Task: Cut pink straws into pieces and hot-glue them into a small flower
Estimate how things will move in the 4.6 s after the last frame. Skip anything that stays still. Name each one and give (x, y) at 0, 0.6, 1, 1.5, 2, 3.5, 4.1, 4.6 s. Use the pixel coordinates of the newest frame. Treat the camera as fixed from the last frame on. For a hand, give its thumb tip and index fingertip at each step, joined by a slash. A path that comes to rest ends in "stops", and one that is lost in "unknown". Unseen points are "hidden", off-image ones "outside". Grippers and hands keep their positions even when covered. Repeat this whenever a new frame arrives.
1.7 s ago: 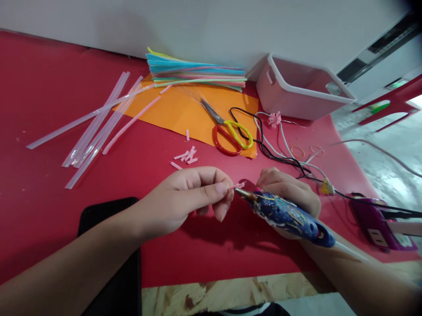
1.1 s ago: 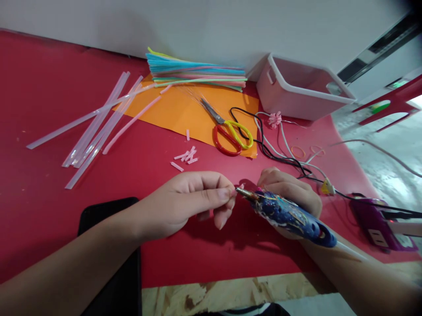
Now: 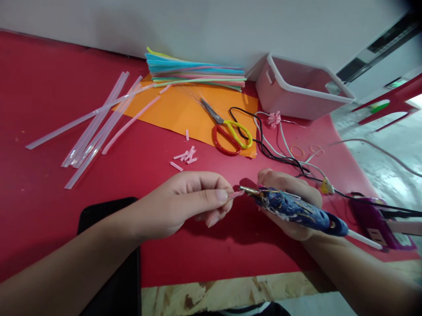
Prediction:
blue hot glue gun: (297, 210) (301, 215) (294, 214) (302, 210) (300, 210) (290, 215) stops
small pink straw piece: (237, 194) (237, 182) (238, 187) (242, 186) (241, 186) (234, 188) (234, 190) (235, 193)
left hand: (234, 195)/(223, 213) (234, 190)/(227, 200) (233, 194)/(228, 203) (237, 190)/(236, 198) (236, 190)/(234, 199) (224, 196)/(218, 202) (224, 197)/(217, 204) (226, 202)/(217, 207)
right hand: (259, 207)/(265, 208) (260, 204)/(266, 205) (258, 204)/(260, 202) (260, 199)/(267, 206) (259, 203)/(267, 206) (261, 205)/(258, 200) stops

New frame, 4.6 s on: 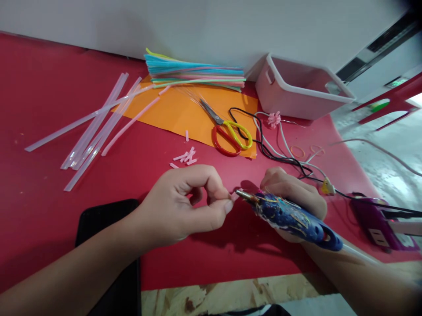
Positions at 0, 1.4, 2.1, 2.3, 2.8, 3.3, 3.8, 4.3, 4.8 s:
blue hot glue gun: (293, 219) (297, 214) (291, 220) (286, 219) (278, 212) (278, 211) (280, 210) (284, 207) (284, 209)
small pink straw piece: (235, 195) (237, 190) (229, 190) (226, 183) (223, 182) (224, 179) (225, 179) stops
left hand: (226, 203)/(217, 209) (230, 198)/(219, 205) (216, 195)/(216, 204) (214, 188)/(213, 202) (213, 183)/(211, 198) (211, 184)/(212, 195) (212, 184)/(213, 196) (211, 185)/(213, 194) (213, 184)/(216, 193)
right hand: (267, 210)/(259, 203) (262, 204)/(264, 203) (267, 209)/(259, 203) (265, 207)/(256, 203) (262, 201)/(255, 197) (261, 198)/(255, 196) (262, 198)/(257, 195) (260, 195)/(259, 190) (262, 199)/(256, 192)

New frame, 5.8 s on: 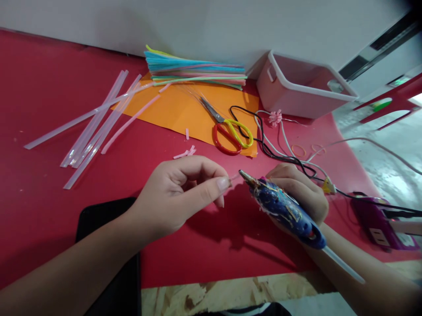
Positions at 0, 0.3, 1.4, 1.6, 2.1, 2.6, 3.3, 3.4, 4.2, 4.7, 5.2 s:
blue hot glue gun: (286, 209) (285, 211) (285, 207) (281, 210) (277, 203) (280, 207) (283, 200) (280, 201) stops
small pink straw piece: (234, 177) (234, 175) (229, 176) (228, 174) (225, 177) (225, 176) (228, 171) (228, 172) (229, 173) (230, 172) (228, 169)
left hand: (224, 184)/(227, 194) (226, 183)/(224, 191) (224, 192)/(216, 190) (223, 190)/(214, 190) (221, 189)/(212, 194) (221, 189)/(211, 193) (223, 181)/(215, 192) (224, 180)/(215, 191) (224, 180)/(217, 190) (222, 173)/(222, 186) (223, 170)/(220, 186)
right hand: (266, 198)/(259, 190) (264, 198)/(257, 190) (264, 197)/(258, 190) (267, 197)/(254, 192) (262, 195)/(253, 191) (263, 194)/(253, 190) (260, 192)/(257, 188) (259, 193)/(256, 189) (261, 193)/(256, 189) (263, 193)/(261, 190) (259, 192)/(259, 189)

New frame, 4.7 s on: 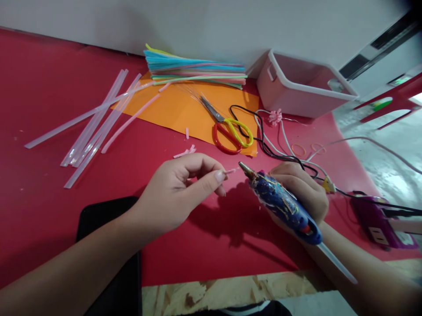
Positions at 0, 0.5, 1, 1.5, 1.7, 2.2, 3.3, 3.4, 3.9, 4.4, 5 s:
blue hot glue gun: (282, 202) (281, 202) (282, 201) (277, 204) (284, 204) (277, 203) (279, 186) (267, 182) (273, 188) (265, 189) (265, 189)
small pink straw piece: (230, 171) (228, 168) (224, 165) (228, 174) (228, 175) (226, 176) (222, 160) (223, 160) (229, 173) (227, 171) (235, 188)
left hand: (222, 172)/(222, 185) (223, 169)/(220, 185) (218, 166)/(217, 185) (225, 174)/(220, 195) (225, 175)/(221, 197) (226, 177)/(217, 197) (220, 169)/(213, 186) (220, 171)/(213, 188) (221, 179)/(216, 192) (223, 179)/(221, 189) (224, 191)/(225, 201)
right hand: (263, 192)/(261, 189) (259, 191)/(259, 188) (261, 193)/(257, 190) (264, 191)/(256, 188) (263, 191)/(257, 188) (265, 194)/(255, 190) (266, 176)/(261, 175) (266, 178)/(258, 174) (283, 178)/(271, 183) (291, 170)/(265, 163) (245, 186)/(238, 183)

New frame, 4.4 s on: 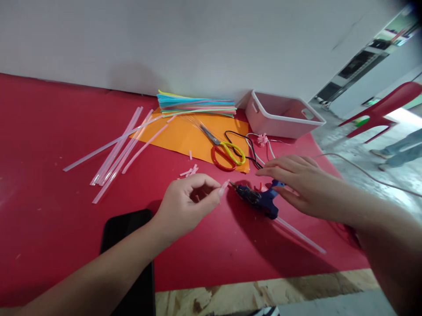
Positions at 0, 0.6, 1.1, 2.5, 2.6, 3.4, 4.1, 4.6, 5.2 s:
small pink straw piece: (225, 185) (232, 198) (239, 202) (243, 198) (242, 200) (242, 206) (243, 205) (241, 203) (240, 198)
left hand: (223, 192)/(221, 199) (224, 201)/(225, 209) (234, 205)/(232, 212) (235, 196)/(239, 201) (239, 203)/(240, 204) (243, 208)/(235, 213) (241, 207)/(233, 212) (237, 205)/(233, 209) (236, 201)/(229, 206)
right hand: (278, 183)/(257, 178) (238, 195)/(233, 194) (238, 198)/(241, 200) (245, 196)/(248, 198) (241, 199)/(245, 199) (241, 206)/(245, 205) (249, 204)/(245, 201) (242, 199)/(243, 206) (251, 189)/(243, 191)

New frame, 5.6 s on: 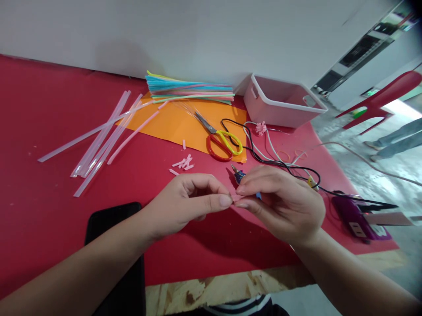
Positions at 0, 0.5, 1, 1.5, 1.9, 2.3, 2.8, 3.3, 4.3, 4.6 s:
small pink straw piece: (236, 197) (235, 198) (234, 195) (229, 190) (221, 184) (217, 175) (239, 186) (238, 192) (235, 194) (234, 196)
left hand: (238, 200)/(222, 209) (238, 203)/(223, 210) (236, 202)/(222, 205) (221, 193)/(221, 199) (215, 187)/(216, 189) (211, 179)/(212, 185) (247, 191)/(224, 195) (246, 194)/(221, 198) (240, 198)/(221, 198) (242, 204)/(222, 203)
right hand: (234, 203)/(235, 199) (241, 197)/(234, 200) (252, 189)/(246, 193) (262, 170)/(260, 185) (250, 158)/(245, 161) (238, 177)/(233, 168) (247, 184)/(241, 182) (251, 190)/(241, 190) (240, 193)/(235, 193) (241, 192)/(231, 195)

